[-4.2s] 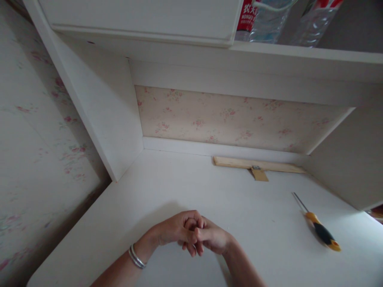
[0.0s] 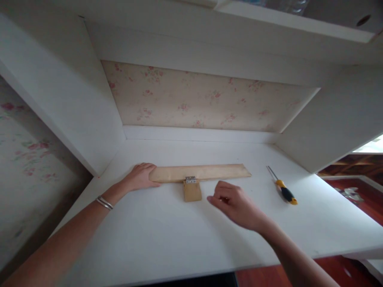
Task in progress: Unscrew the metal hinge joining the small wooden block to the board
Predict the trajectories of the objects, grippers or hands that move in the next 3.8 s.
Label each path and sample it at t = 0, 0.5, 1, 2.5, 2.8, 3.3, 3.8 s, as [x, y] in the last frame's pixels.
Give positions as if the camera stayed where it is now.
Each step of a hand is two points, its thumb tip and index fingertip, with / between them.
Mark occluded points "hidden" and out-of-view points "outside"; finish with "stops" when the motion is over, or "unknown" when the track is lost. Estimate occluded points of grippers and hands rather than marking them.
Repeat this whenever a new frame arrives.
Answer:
yellow and black screwdriver: [282, 187] [281, 186] [270, 177] [197, 159] stops
left hand: [159, 185]/[158, 172] [183, 186]/[182, 186] [187, 184]/[187, 191] stops
right hand: [214, 199]/[222, 209] [273, 184]/[285, 184] [274, 178]/[281, 177] [198, 154]/[199, 140] [198, 156]/[200, 140] [198, 159]/[203, 139] [195, 156]/[202, 135]

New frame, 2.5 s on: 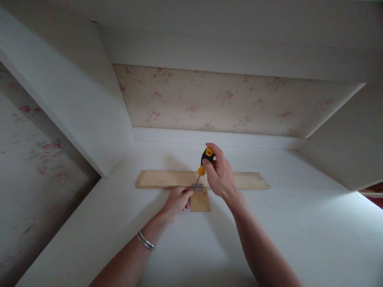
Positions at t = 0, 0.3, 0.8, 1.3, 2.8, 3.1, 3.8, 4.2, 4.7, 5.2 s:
yellow and black screwdriver: [203, 167] [205, 170] [205, 170] [202, 168] [202, 170] [203, 170] [201, 169] [201, 168] [197, 165] [193, 171]
right hand: [205, 161]/[207, 145] [205, 164]/[208, 145] [205, 167]/[212, 144] [202, 163]/[210, 140] [201, 163]/[204, 149] [199, 164]/[205, 150] [200, 168]/[206, 147] [202, 166]/[207, 147] [194, 156]/[205, 150] [197, 172]/[196, 160]

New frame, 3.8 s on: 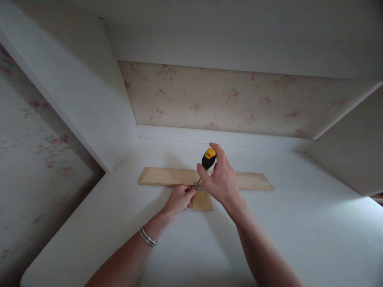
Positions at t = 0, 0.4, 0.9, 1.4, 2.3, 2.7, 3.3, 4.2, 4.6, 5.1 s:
yellow and black screwdriver: [205, 167] [204, 166] [202, 162] [199, 168] stops
right hand: [204, 166]/[210, 146] [205, 164]/[211, 145] [197, 154]/[208, 148] [200, 170]/[199, 158] [198, 170]/[196, 159] [193, 168]/[196, 158] [188, 168]/[200, 162] [194, 167]/[196, 158] [198, 165]/[196, 159] [193, 167]/[197, 158]

